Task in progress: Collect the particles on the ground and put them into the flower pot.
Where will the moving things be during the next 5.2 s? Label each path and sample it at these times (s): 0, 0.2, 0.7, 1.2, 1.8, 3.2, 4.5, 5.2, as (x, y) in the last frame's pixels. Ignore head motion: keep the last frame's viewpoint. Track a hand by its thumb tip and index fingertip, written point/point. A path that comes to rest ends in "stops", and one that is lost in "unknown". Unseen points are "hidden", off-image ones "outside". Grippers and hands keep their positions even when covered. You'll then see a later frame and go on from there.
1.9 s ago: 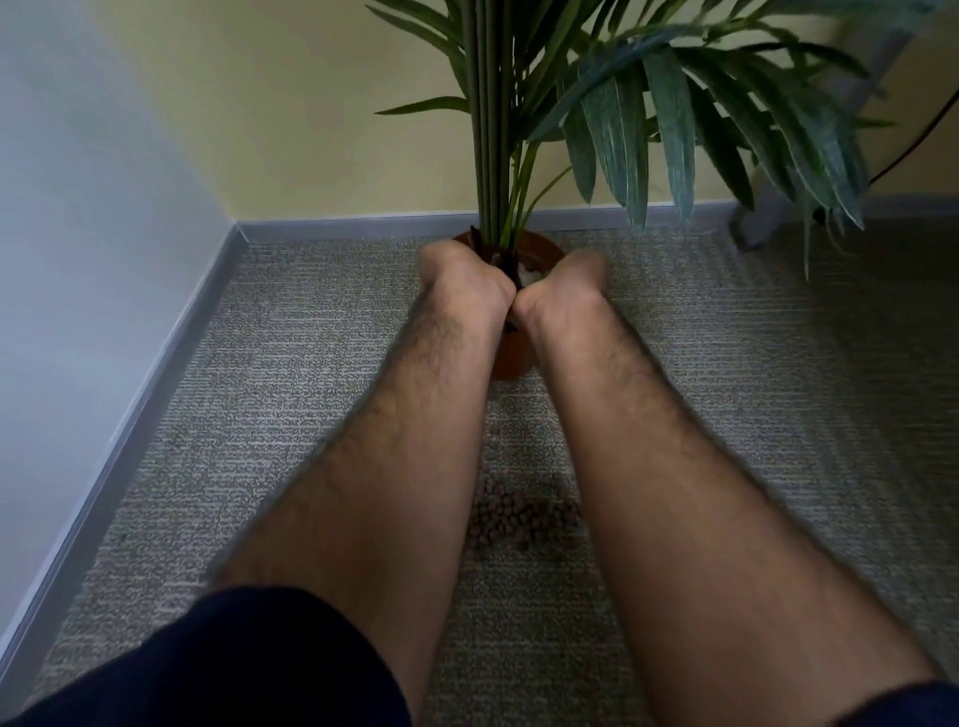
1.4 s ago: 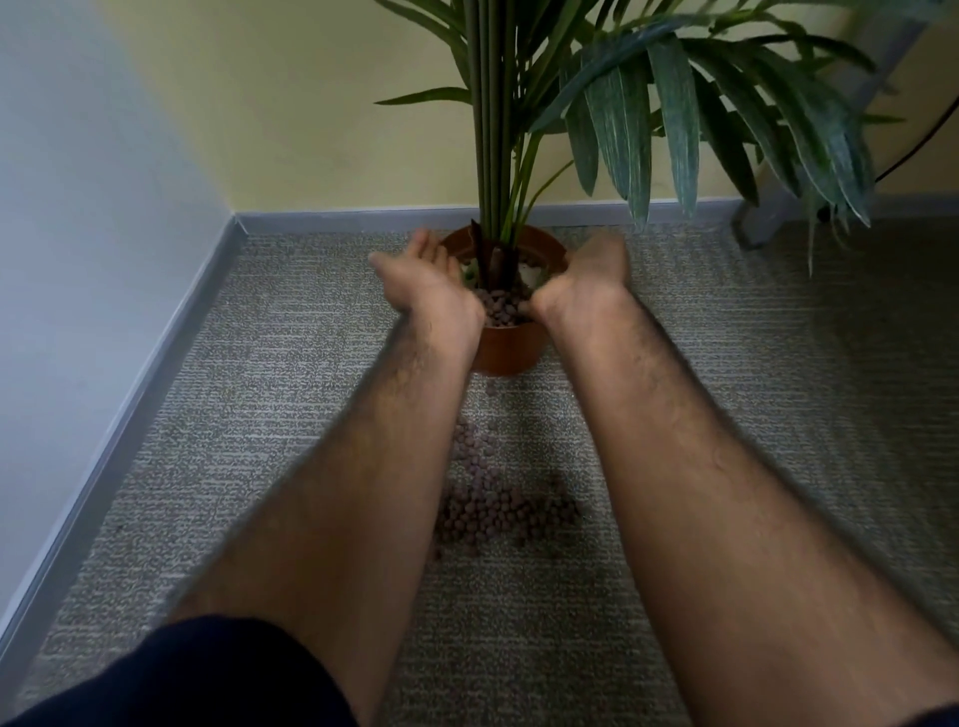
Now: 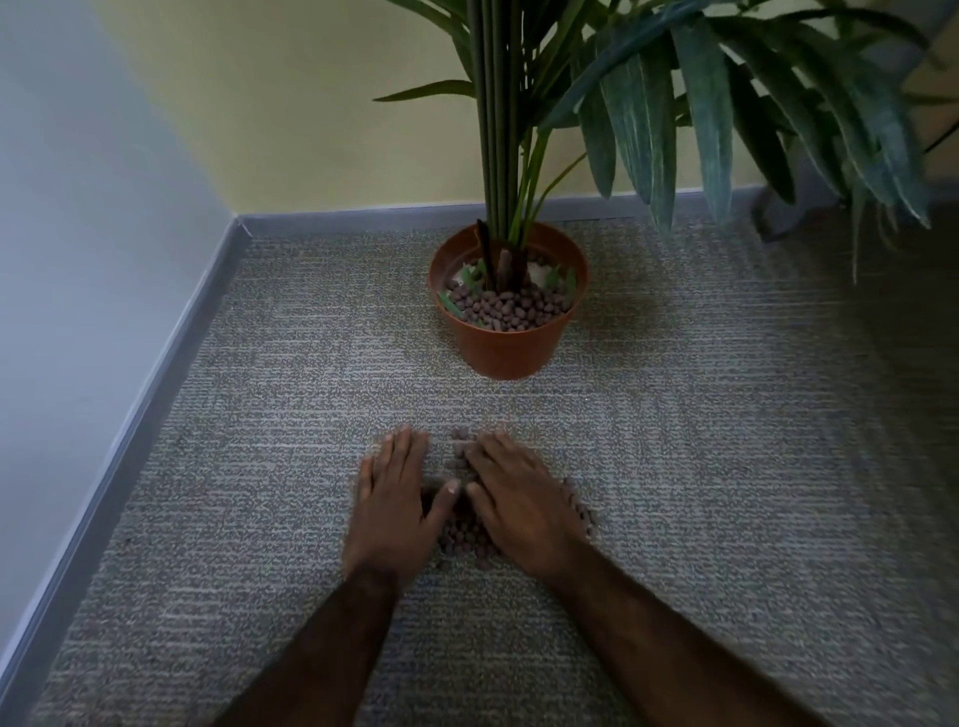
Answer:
brown clay pebbles: (472, 510) (490, 509) (501, 514) (498, 489) (503, 485) (501, 501) (574, 480) (521, 490)
left hand: (449, 481)/(420, 430) (479, 473)/(459, 420) (517, 561)/(471, 476) (502, 513)/(477, 452) (501, 486)/(495, 435) (500, 522)/(492, 489) (514, 512)/(497, 521) (442, 458)/(457, 455)
right hand: (472, 480)/(470, 443) (522, 487)/(540, 438) (508, 563)/(520, 462) (516, 495)/(521, 445) (505, 496)/(510, 440) (512, 514)/(523, 496) (579, 444)/(573, 457) (554, 454)/(524, 446)

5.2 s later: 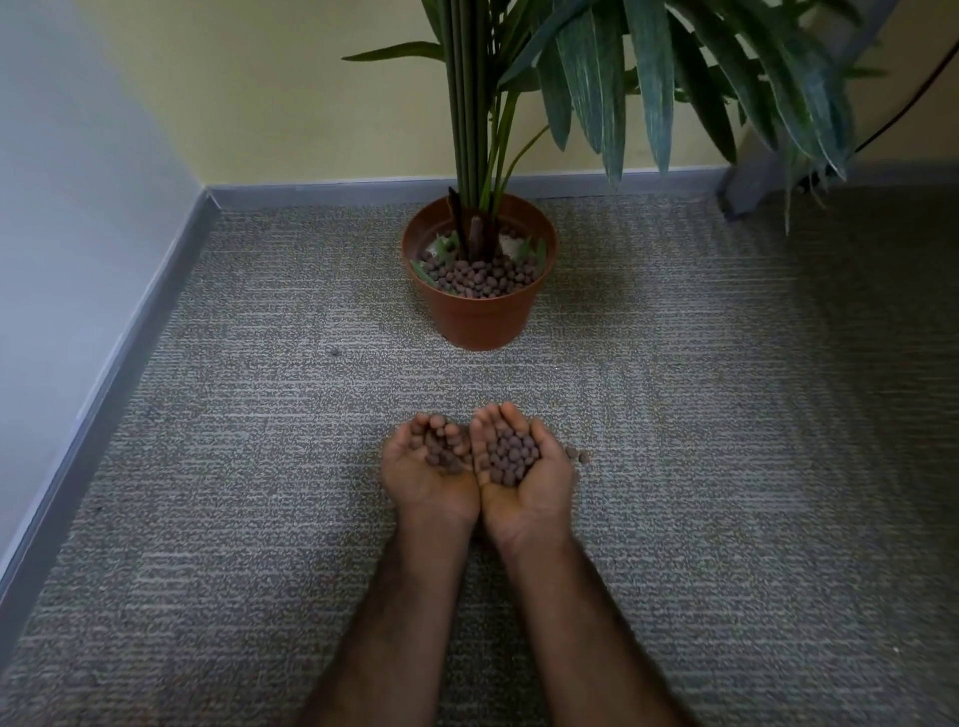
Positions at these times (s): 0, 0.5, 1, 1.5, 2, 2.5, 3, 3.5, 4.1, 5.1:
brown clay pebbles: (491, 453) (479, 293) (465, 485) (465, 485) (465, 485) (465, 485) (459, 486) (470, 479) (469, 484) (475, 465)
left hand: (414, 420)/(428, 416) (399, 279)/(433, 249) unknown
right hand: (522, 416)/(493, 406) (512, 269)/(478, 253) unknown

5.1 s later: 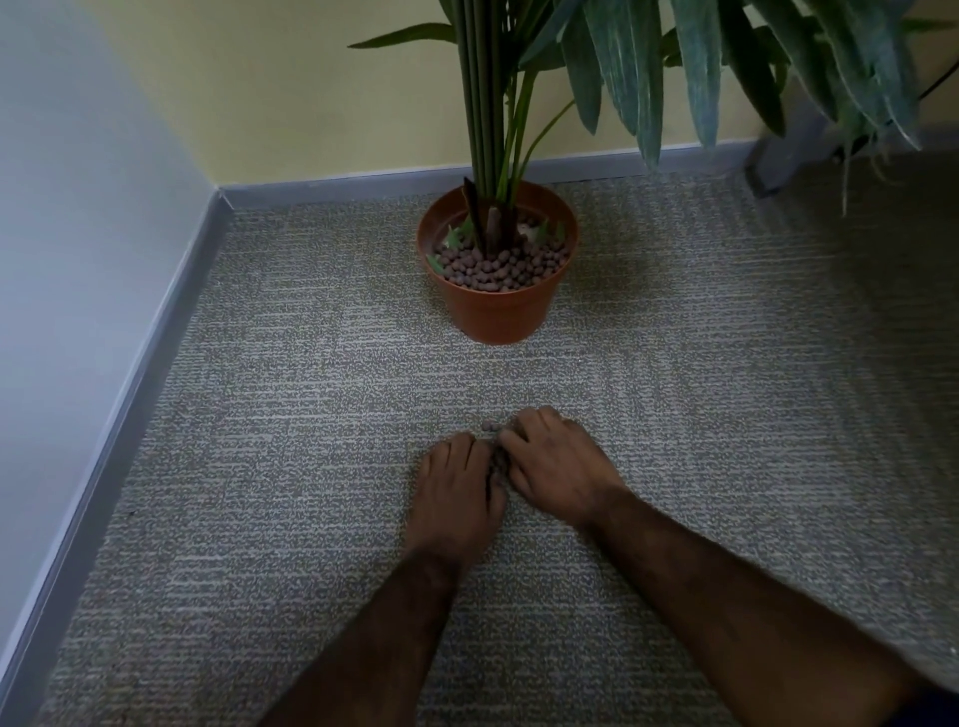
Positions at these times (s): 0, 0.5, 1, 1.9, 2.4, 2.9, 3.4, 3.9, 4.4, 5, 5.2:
brown clay pebbles: (499, 462) (500, 453) (517, 461) (499, 315) (525, 474) (525, 474) (509, 473) (504, 461) (505, 464) stops
left hand: (495, 477)/(486, 464) (500, 472)/(489, 472) (472, 430)/(466, 464) (428, 289)/(469, 253) unknown
right hand: (507, 460)/(513, 442) (507, 451)/(527, 449) (559, 390)/(557, 422) (545, 288)/(503, 273) unknown

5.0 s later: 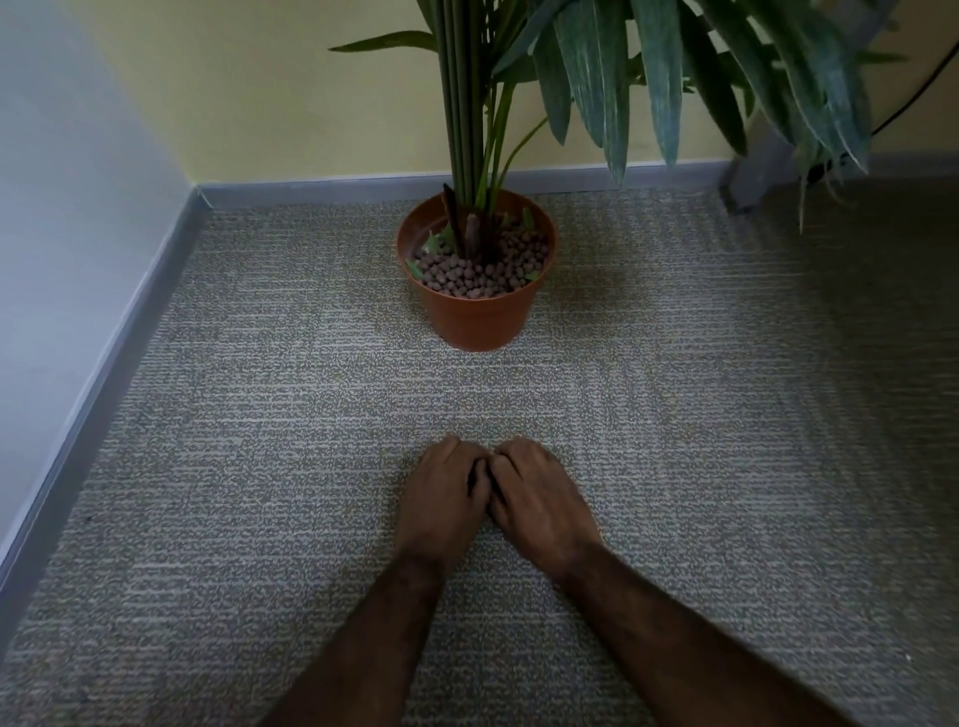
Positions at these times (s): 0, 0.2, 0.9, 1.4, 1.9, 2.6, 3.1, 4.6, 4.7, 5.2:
left hand: (480, 467)/(484, 464) (483, 471)/(483, 465) (438, 481)/(427, 443) (480, 497)/(463, 463) (481, 483)/(467, 467) (487, 453)/(468, 465) (464, 425)/(454, 460) (417, 206)/(451, 220) (393, 269)/(418, 268) (490, 494)/(474, 443)
right hand: (491, 487)/(494, 470) (491, 486)/(495, 473) (501, 491)/(517, 443) (491, 469)/(498, 459) (490, 473)/(506, 457) (503, 456)/(522, 460) (537, 422)/(544, 453) (546, 219)/(520, 224) (567, 268)/(543, 264) (522, 477)/(559, 441)

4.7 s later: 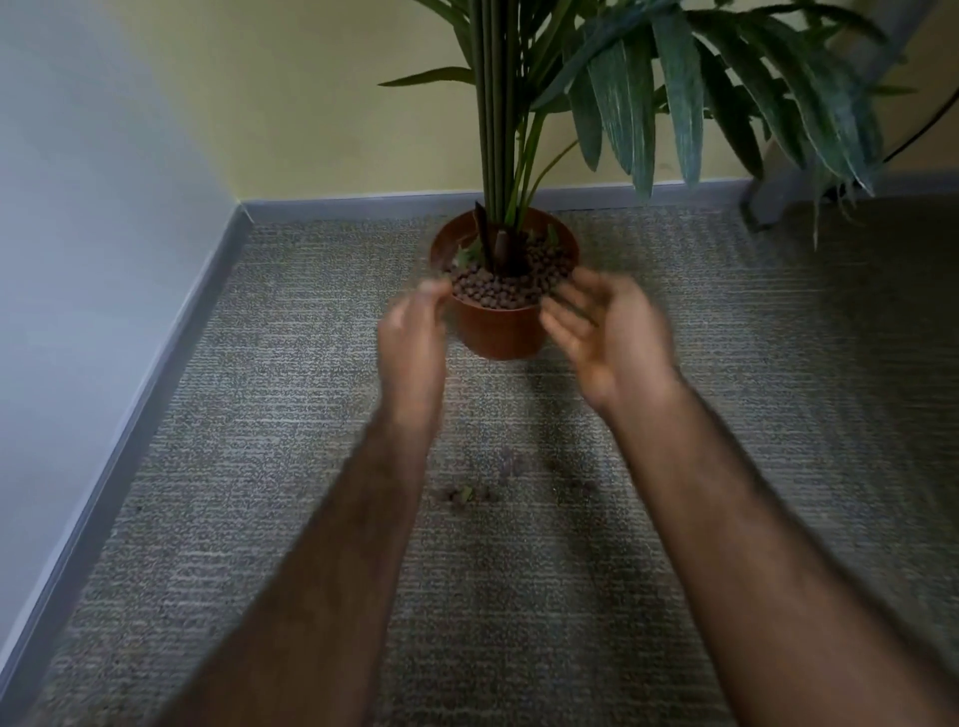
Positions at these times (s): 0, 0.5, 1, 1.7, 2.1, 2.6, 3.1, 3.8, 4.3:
brown clay pebbles: (494, 484) (517, 476) (492, 485) (514, 494) (527, 499) (539, 526) hidden hidden hidden
left hand: (430, 282)/(451, 281) (513, 497)/(497, 447) (475, 479)/(461, 435) (420, 458)/(390, 425) (496, 475)/(489, 427) (556, 561)/(537, 486) (530, 511)/(517, 496) (521, 504)/(508, 494) (522, 488)/(505, 491)
right hand: (591, 282)/(568, 278) (544, 482)/(580, 448) (505, 495)/(496, 443) (491, 502)/(496, 489) (570, 463)/(570, 421) (549, 561)/(542, 477) (530, 544)/(529, 475) (536, 519)/(543, 505) (549, 512)/(558, 510)

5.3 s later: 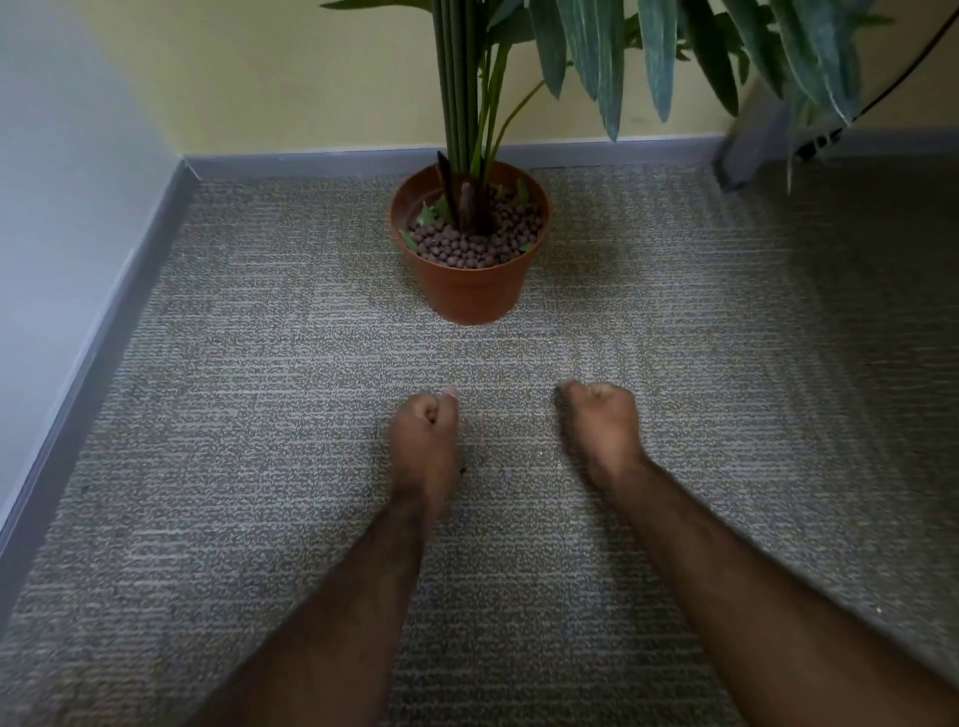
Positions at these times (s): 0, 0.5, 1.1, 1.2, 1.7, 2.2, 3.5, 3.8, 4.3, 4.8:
brown clay pebbles: hidden (472, 388) (471, 245) stops
left hand: (450, 388)/(442, 424) (417, 360)/(436, 347) (398, 126)/(451, 166) (362, 168)/(379, 173) (507, 478)/(489, 422) (475, 444)/(457, 395) (449, 403)/(435, 362) (447, 432)/(428, 384) stops
right hand: (567, 379)/(577, 404) (511, 367)/(488, 361) (533, 146)/(482, 154) (538, 159)/(502, 182) (530, 448)/(565, 411) (553, 430)/(570, 408) (565, 374)/(555, 391) (457, 534)/(471, 506) (469, 526)/(476, 524) (470, 307)/(474, 312)

